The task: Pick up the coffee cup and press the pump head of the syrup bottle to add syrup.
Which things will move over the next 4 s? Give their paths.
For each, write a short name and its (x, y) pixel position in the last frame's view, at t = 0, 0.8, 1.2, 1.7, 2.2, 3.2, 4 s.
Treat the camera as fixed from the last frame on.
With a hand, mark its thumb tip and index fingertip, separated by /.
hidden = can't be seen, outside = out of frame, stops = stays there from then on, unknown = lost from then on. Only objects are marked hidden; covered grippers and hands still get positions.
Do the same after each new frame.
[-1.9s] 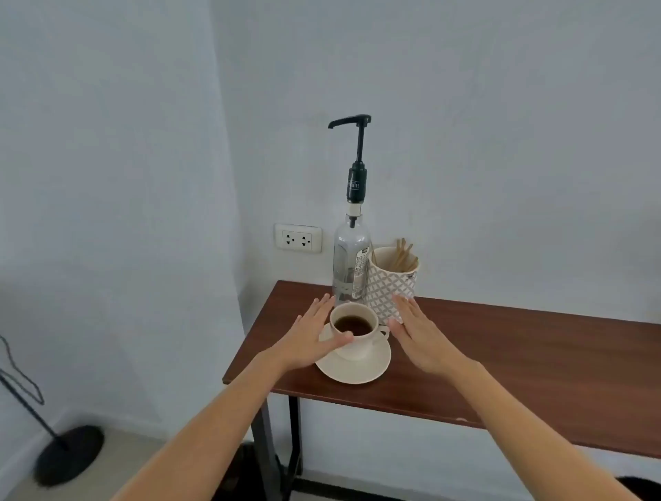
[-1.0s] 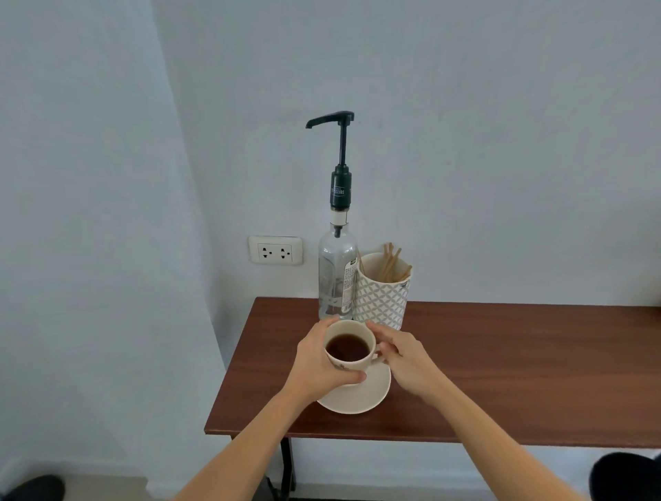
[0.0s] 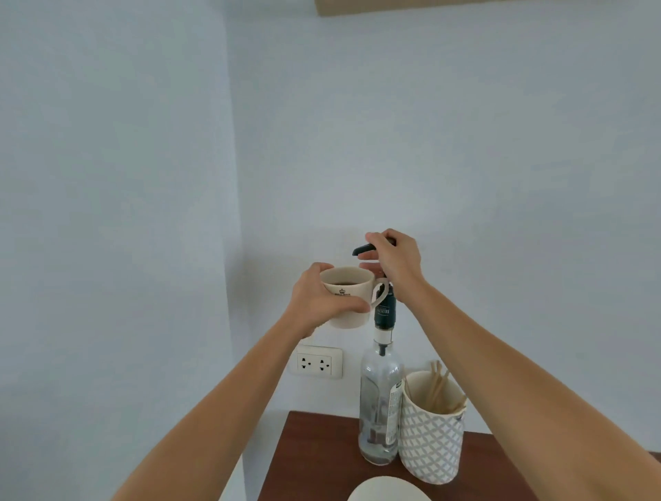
white coffee cup: (348, 295) (348, 288) (349, 294) (355, 291) (352, 293) (358, 295) (390, 457)
left hand: (372, 308)/(342, 272) (373, 299)/(343, 263) (373, 304)/(344, 267) (377, 301)/(348, 266) (375, 304)/(347, 269) (378, 306)/(348, 272) outside/(382, 427)
right hand: (369, 237)/(372, 250) (375, 248)/(379, 260) (375, 252)/(379, 264) (378, 243)/(380, 253) (379, 248)/(380, 259) (377, 231)/(377, 248) (423, 430)/(401, 417)

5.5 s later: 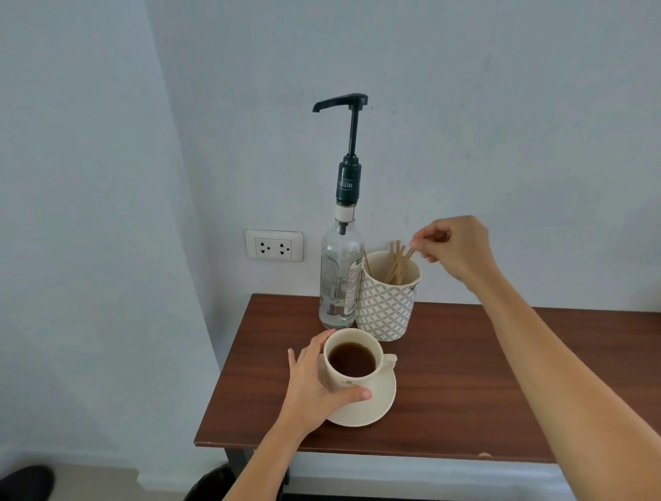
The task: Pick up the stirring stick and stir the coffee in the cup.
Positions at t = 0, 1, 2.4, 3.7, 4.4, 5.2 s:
wooden stirring stick: (402, 264) (375, 339) (356, 344) (353, 317) (356, 340) (361, 323)
right hand: (411, 243)/(414, 242) (375, 302)/(379, 315) (356, 295)/(359, 309) (359, 289)/(362, 302) (358, 295)/(361, 310) (369, 286)/(372, 300)

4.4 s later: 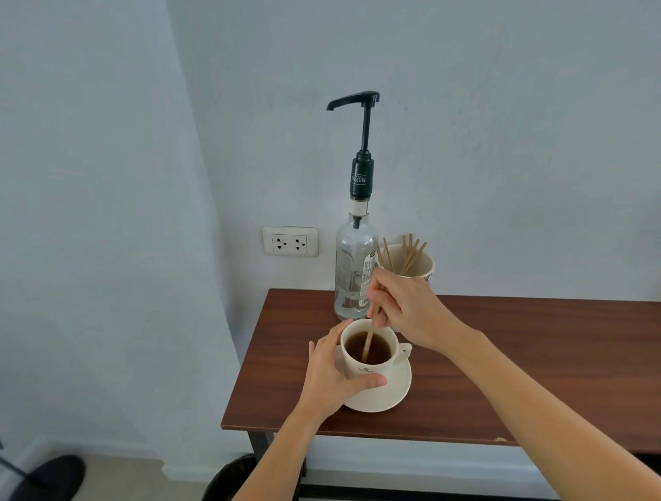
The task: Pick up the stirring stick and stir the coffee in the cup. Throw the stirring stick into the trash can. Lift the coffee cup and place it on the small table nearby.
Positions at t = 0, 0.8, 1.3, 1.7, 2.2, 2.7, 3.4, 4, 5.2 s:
wooden stirring stick: (371, 332) (375, 315) (388, 298) (398, 294) (363, 281) (258, 397) outside stops
left hand: (390, 374)/(363, 321) (391, 374)/(363, 322) (392, 377)/(364, 321) (387, 369)/(353, 315) (212, 312)/(206, 295) (133, 305)/(122, 282) (149, 306)/(134, 286) (158, 294)/(142, 270) (338, 369)/(327, 371)
right hand: (373, 286)/(376, 300) (383, 277)/(386, 290) (412, 260)/(409, 273) (447, 264)/(442, 276) (400, 257)/(392, 267) (166, 385)/(165, 383) (208, 439)/(212, 432) (190, 361)/(195, 353) (403, 365)/(407, 360)

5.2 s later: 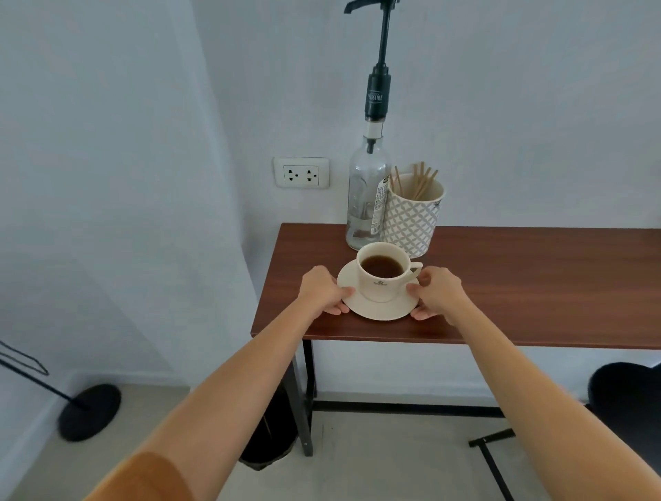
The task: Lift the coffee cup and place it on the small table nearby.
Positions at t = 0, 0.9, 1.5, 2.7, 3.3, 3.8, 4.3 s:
white coffee cup: (382, 272) (334, 289) outside hidden hidden hidden hidden
white saucer: (379, 291) (333, 312) outside hidden hidden hidden hidden
left hand: (352, 289)/(342, 291) (299, 325)/(284, 327) outside unknown
right hand: (413, 284)/(416, 281) (367, 306)/(371, 298) outside unknown

